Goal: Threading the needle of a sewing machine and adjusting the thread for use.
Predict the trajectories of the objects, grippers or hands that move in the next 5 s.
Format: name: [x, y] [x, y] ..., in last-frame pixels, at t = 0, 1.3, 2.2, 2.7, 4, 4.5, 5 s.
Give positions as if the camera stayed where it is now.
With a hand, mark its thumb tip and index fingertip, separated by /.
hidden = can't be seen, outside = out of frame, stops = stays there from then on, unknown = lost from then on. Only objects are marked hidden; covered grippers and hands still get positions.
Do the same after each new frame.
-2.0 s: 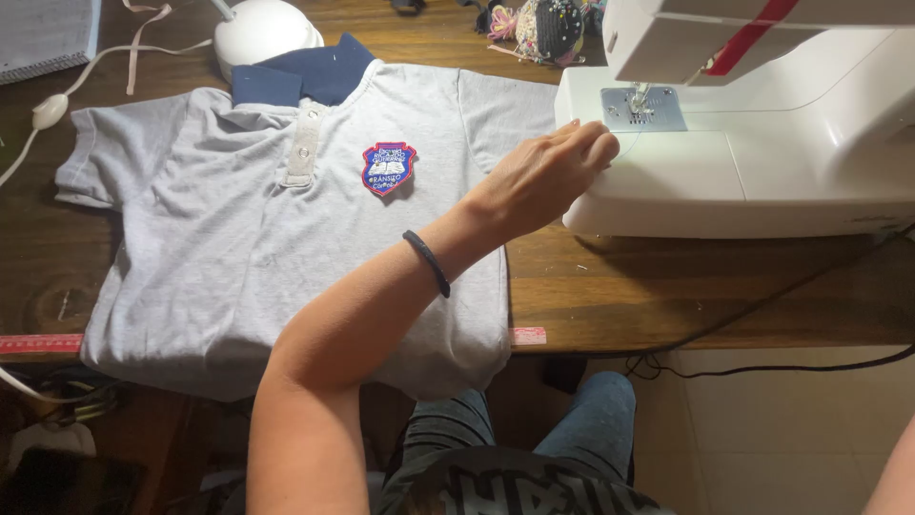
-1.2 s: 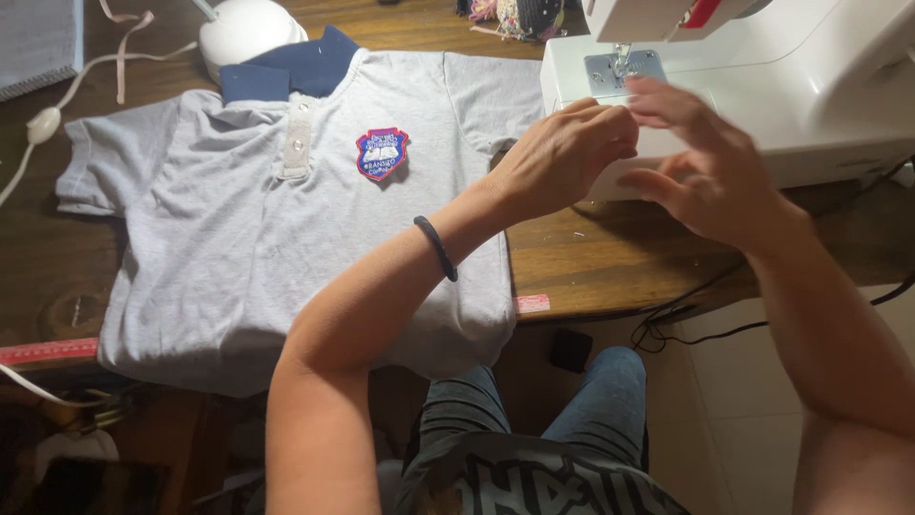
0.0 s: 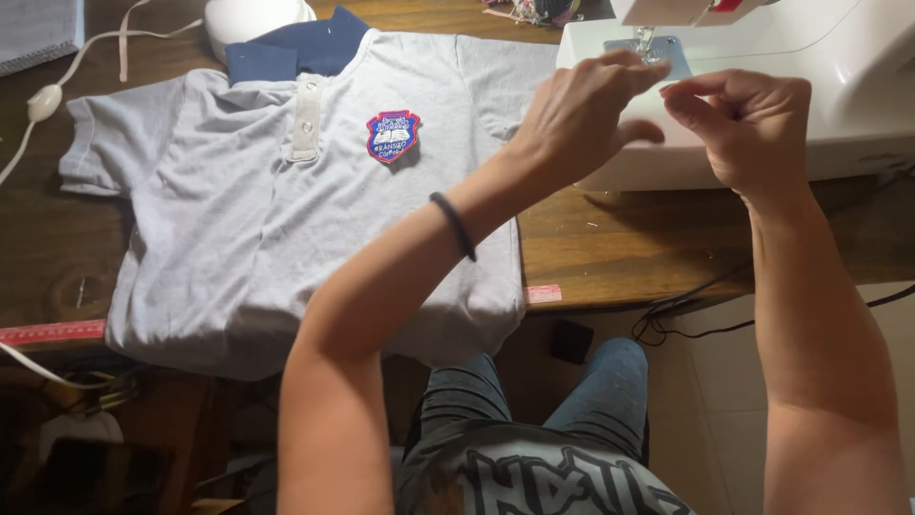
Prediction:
thin sewing thread: [662, 90] [652, 114] [654, 111] [637, 109] [650, 65] stops
left hand: [667, 135]/[666, 65] [648, 130]/[657, 68] [653, 116]/[648, 121] [636, 111]/[629, 120] [622, 85]/[639, 67] [620, 85]/[636, 67] [584, 53]/outside
right hand: [666, 96]/[671, 89] [661, 114]/[662, 106] [655, 114]/[661, 102] [624, 144]/[642, 78] [660, 62]/[664, 68] stops

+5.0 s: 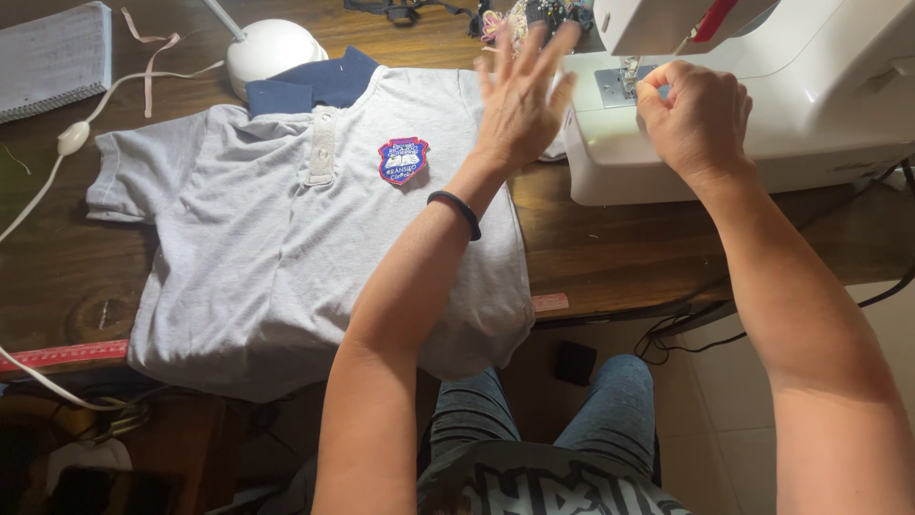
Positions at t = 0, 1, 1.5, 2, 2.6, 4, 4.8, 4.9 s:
left hand: [576, 82]/[569, 31] [596, 105]/[623, 74] [612, 74]/[610, 63] [625, 81]/[640, 60] [621, 80]/[628, 62] [582, 76]/[598, 59] stops

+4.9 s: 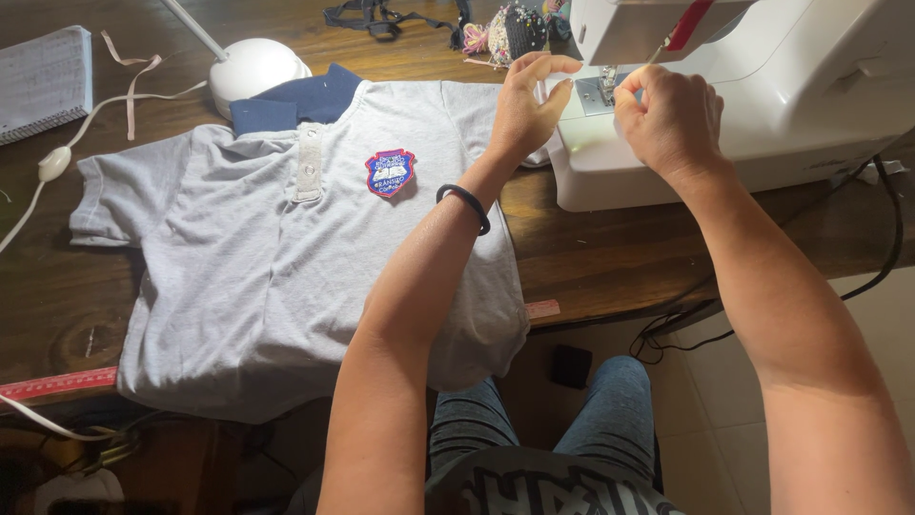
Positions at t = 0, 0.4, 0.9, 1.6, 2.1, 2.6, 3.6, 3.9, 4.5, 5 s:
thin sewing thread: [615, 93] [613, 92] [643, 120] [645, 132] [655, 134] [659, 150] [661, 157] [657, 134] [640, 134] [639, 136]
left hand: [565, 86]/[579, 69] [566, 87]/[580, 68] [653, 149]/[678, 103] [649, 139]/[648, 143] [653, 138]/[658, 138] [654, 138]/[656, 142] [666, 149]/[666, 152] [643, 167]/[658, 122] [639, 120]/[632, 124] [637, 133]/[635, 133]
right hand: [631, 95]/[625, 105] [630, 97]/[627, 107] [650, 122]/[652, 127] [756, 115]/[756, 129] [708, 317]/[753, 346] [656, 156]/[659, 151] [660, 164]/[677, 148] [661, 139]/[670, 144] [647, 135]/[655, 140] [643, 135]/[655, 138]

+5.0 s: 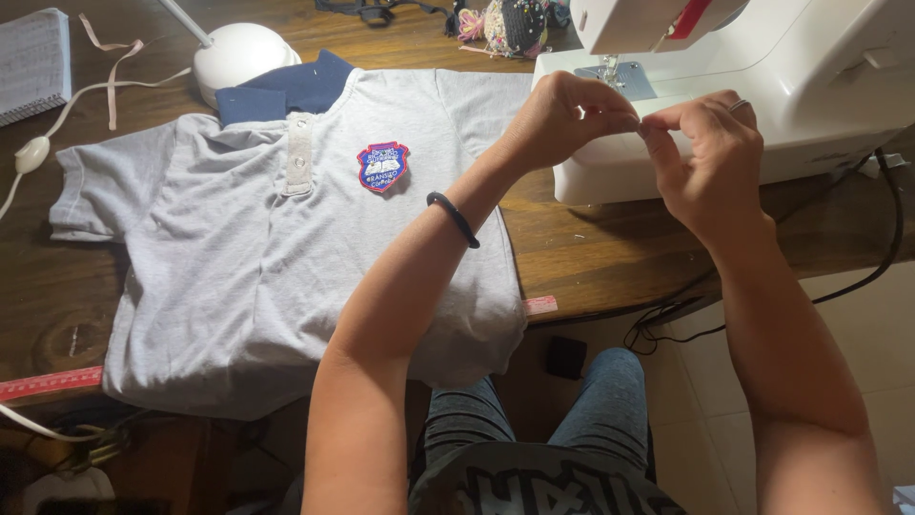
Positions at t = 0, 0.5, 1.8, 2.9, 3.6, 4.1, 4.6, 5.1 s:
thin sewing thread: [639, 124] [628, 120] [620, 118] [630, 92] [614, 85] [680, 73] [653, 113] [646, 105]
left hand: [637, 122]/[635, 122] [629, 117]/[622, 118] [619, 115]/[602, 121] [584, 89]/[589, 80] [585, 100]/[572, 54] [577, 106]/[594, 87] [590, 63]/[590, 57] [613, 61]/[572, 81]
right hand: [644, 124]/[655, 127] [616, 147]/[633, 81] [626, 120]/[639, 84] [633, 98]/[636, 97] [624, 88]/[627, 98] [688, 68]/[691, 72] [666, 101]/[666, 104] [656, 104]/[655, 106]

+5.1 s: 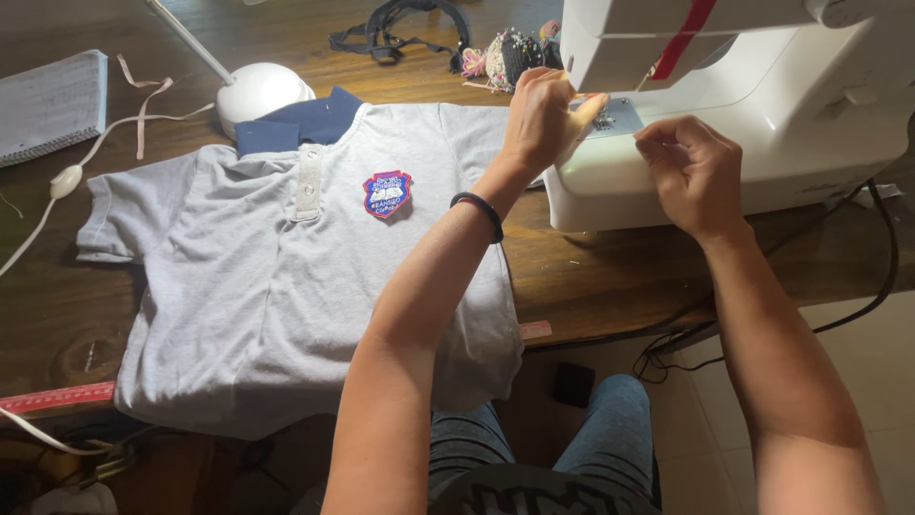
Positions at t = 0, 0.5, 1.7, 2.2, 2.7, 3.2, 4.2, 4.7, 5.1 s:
thin sewing thread: [635, 139] [636, 129] [606, 120] [605, 115] [594, 117] [592, 121] [592, 129] [592, 138] [589, 136]
left hand: [605, 97]/[567, 115] [578, 99]/[566, 104] [577, 120]/[577, 90] [575, 125]/[587, 119] [593, 115]/[592, 120] [576, 98]/[584, 116] [580, 109]/[580, 120] [594, 138]/[594, 140] [592, 133]/[588, 139]
right hand: [643, 138]/[643, 139] [643, 127]/[649, 130] [619, 121]/[628, 136] [614, 119]/[623, 126] [594, 115]/[604, 116] [597, 124]/[604, 117] [592, 130]/[602, 127] [591, 140]/[596, 135] [589, 143]/[595, 135]

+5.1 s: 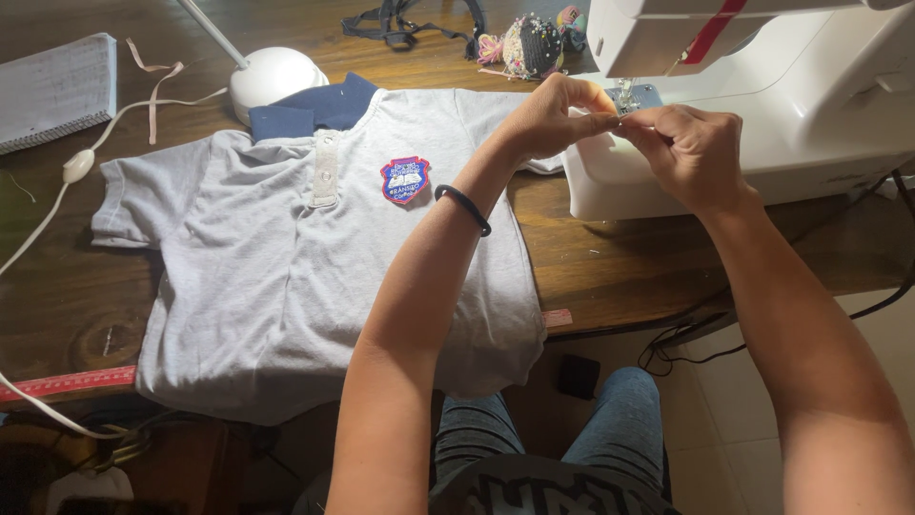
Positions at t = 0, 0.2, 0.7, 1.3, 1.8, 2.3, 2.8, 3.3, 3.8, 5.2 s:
thin sewing thread: [619, 122] [618, 123] [631, 107] stops
left hand: [622, 119]/[617, 125] [617, 115]/[613, 122] [603, 128]/[628, 115] [605, 128]/[622, 121] [597, 125]/[614, 123] [604, 122]/[611, 102] [626, 102]/[620, 112] [610, 97]/[607, 104] [598, 115]/[614, 96] [570, 98]/[558, 85]
right hand: [620, 128]/[626, 121] [623, 128]/[625, 123] [641, 107]/[649, 110] [647, 100]/[645, 104] [641, 103]/[642, 107] [645, 104]/[643, 111] [626, 101]/[636, 102] [640, 106]/[648, 113] stops

